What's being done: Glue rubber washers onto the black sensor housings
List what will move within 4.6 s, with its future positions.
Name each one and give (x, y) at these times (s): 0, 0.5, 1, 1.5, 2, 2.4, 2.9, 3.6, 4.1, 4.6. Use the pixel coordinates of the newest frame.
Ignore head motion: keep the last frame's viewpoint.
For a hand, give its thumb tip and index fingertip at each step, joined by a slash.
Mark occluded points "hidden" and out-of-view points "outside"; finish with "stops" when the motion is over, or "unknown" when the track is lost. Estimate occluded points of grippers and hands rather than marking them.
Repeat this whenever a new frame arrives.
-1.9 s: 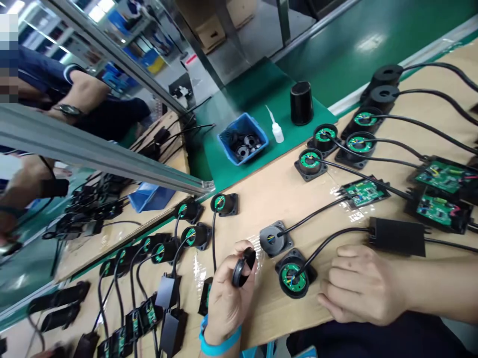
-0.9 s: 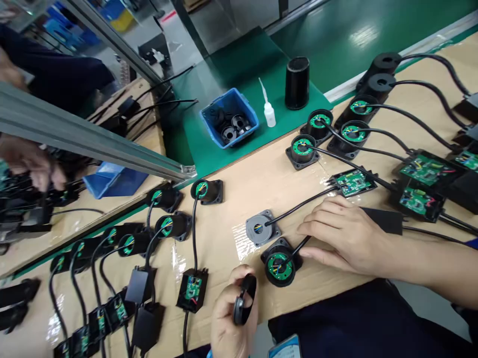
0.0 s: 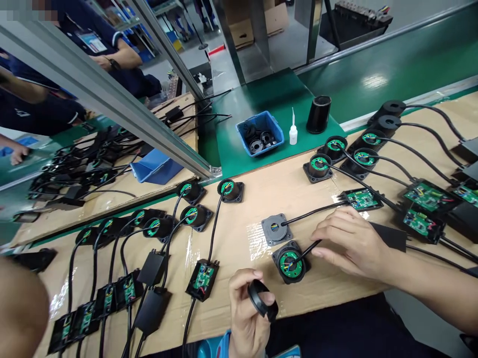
black round washer cap: (263, 299) (254, 276) (261, 265) (261, 286) (268, 319) (269, 316) (271, 321) (272, 320) (265, 312) (260, 293)
black sensor housing with cable and black box: (290, 262) (290, 262) (291, 261) (288, 277) (290, 282) (290, 281) (290, 280) (289, 281) (291, 285) (292, 291)
white glue bottle: (293, 133) (293, 133) (293, 131) (342, 160) (375, 240) (365, 272) (357, 282) (356, 287) (355, 282) (349, 288)
left hand: (266, 304)/(271, 300) (295, 295)/(262, 271) (297, 272)/(271, 259) (296, 279)/(273, 275) (290, 282)/(289, 301) (286, 280)/(287, 303) (287, 283)/(284, 303) (284, 284)/(284, 302) (287, 285)/(285, 296) (294, 287)/(278, 282)
right hand: (315, 247)/(313, 241) (329, 186)/(330, 182) (287, 142)/(291, 133) (335, 156)/(328, 156) (373, 242)/(363, 232) (344, 286)/(346, 266) (333, 301)/(339, 277) (337, 313)/(336, 279) (334, 305)/(336, 274) (326, 317)/(326, 279)

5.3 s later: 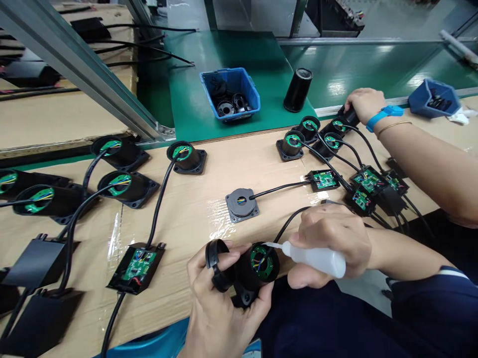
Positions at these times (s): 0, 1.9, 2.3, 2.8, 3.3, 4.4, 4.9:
black round washer cap: (219, 265) (221, 266) (256, 248) (256, 245) (251, 251) (248, 249) (243, 260)
black sensor housing with cable and black box: (258, 267) (254, 244) (256, 241) (257, 238) (252, 244) (250, 243) (244, 252)
white glue bottle: (317, 259) (270, 104) stops
left hand: (260, 268)/(240, 254) (214, 279)/(211, 251) (254, 265)/(255, 230) (255, 260)/(255, 227) (251, 276)/(253, 241) unknown
right hand: (284, 287)/(293, 256) (284, 243)/(281, 236) (284, 241)/(281, 236) (283, 246)/(281, 234) (260, 277)/(257, 265) (262, 283)/(257, 272) (265, 291)/(264, 282)

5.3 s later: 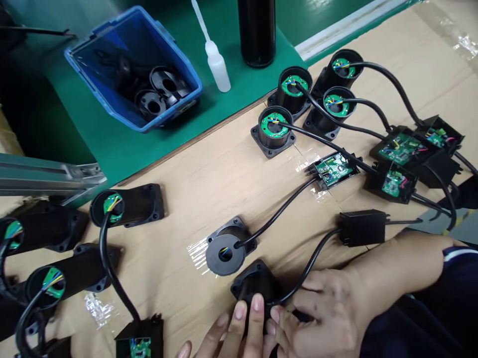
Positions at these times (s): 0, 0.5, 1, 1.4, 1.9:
black round washer cap: (256, 301) (255, 310) stops
black sensor housing with cable and black box: (255, 289) (256, 298) (256, 302) (256, 305) (259, 308)
right hand: (287, 349)/(292, 330) (278, 329)/(282, 316) (277, 343)/(283, 331) (285, 342)/(280, 320) (342, 335)/(327, 322)

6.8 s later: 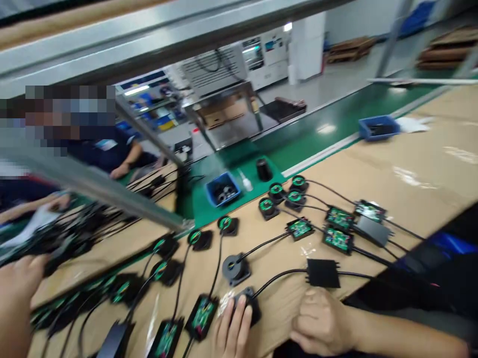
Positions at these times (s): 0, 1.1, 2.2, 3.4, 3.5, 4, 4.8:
black round washer cap: (245, 306) (243, 311) (241, 321) (238, 300) (238, 299) (233, 299) (234, 299)
black sensor housing with cable and black box: (247, 305) (248, 311) (245, 319) (241, 300) stops
left hand: (263, 337)/(254, 313) (261, 325)/(249, 317) (251, 321)/(235, 309) (241, 315)/(246, 308) (243, 314)/(239, 299) (240, 306)/(229, 267) (243, 304)/(231, 277)
right hand: (291, 335)/(299, 333) (278, 319)/(274, 310) (251, 299)/(254, 295) (266, 289)/(266, 277) (267, 287)/(267, 276) (313, 286)/(294, 238) (298, 277)/(285, 240)

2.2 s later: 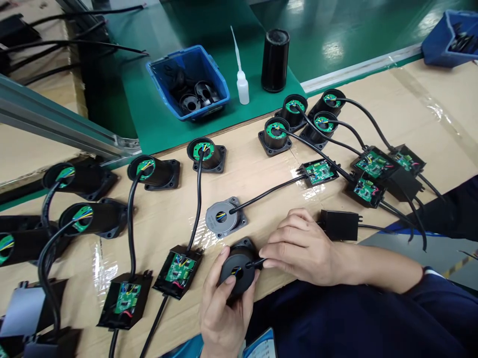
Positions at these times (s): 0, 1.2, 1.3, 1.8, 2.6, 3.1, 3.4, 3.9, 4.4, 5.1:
black round washer cap: (238, 272) (232, 251) (233, 251) (228, 254) (229, 252) (230, 230) (243, 201) stops
black sensor housing with cable and black box: (240, 266) (234, 248) (236, 248) (231, 248) (231, 248) (233, 229) (245, 204) stops
capped sensor housing with cable and circuit board: (225, 217) (225, 217) (225, 217) (223, 214) (222, 212) (233, 197) (248, 167) (245, 178) stops
open sensor housing with cable and circuit board: (206, 154) (206, 154) (206, 154) (206, 154) (206, 154) (206, 154) (206, 154) (203, 157) (180, 166) (164, 158)
open sensor housing with cable and black box: (94, 217) (94, 217) (94, 217) (94, 217) (94, 217) (94, 217) (94, 217) (96, 223) (115, 180) (41, 188)
left hand: (249, 270)/(236, 274) (237, 266)/(248, 265) (239, 264)/(242, 261) (238, 261)/(220, 217) (240, 256)/(225, 231) (232, 249)/(234, 192) (233, 218)/(225, 169) (96, 230)/(86, 205) (127, 187)/(112, 169) (59, 188)/(50, 171)
right hand: (263, 264)/(264, 255) (285, 252)/(282, 234) (287, 249)/(284, 233) (329, 239)/(324, 187) (319, 233)/(309, 188) (317, 237)/(312, 199) (330, 213)/(321, 187) (200, 168)/(194, 148) (176, 176)/(169, 159) (164, 173)/(161, 157)

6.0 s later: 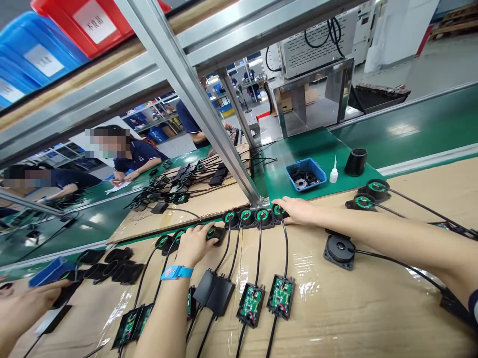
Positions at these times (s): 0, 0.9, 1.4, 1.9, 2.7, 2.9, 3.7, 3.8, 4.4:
open sensor housing with cable and circuit board: (214, 235) (214, 220) stops
open sensor housing with cable and circuit board: (181, 237) (199, 231) (200, 227) (200, 223) (200, 223) (200, 223) (200, 223) (200, 223) hidden
open sensor housing with cable and circuit board: (184, 236) (184, 236) (183, 237) (183, 238) (187, 227) (187, 227) (187, 227) (187, 227) hidden
open sensor housing with cable and circuit board: (164, 243) (164, 243) (164, 243) (166, 243) (174, 231) (174, 231) hidden hidden hidden
left hand: (216, 236)/(212, 226) (196, 239)/(189, 234) (200, 230)/(193, 224) (172, 242)/(167, 238) (176, 263)/(158, 252) (244, 331)/(233, 302) (346, 257)/(350, 251) (342, 257)/(350, 254) (336, 262)/(345, 264)
right hand: (280, 220)/(278, 209) (277, 220)/(276, 211) (293, 223)/(275, 201) (292, 225)/(275, 202) (281, 224)/(272, 206) (297, 230)/(281, 200) (461, 325)/(447, 295) (444, 309)/(431, 283) (430, 292)/(412, 265)

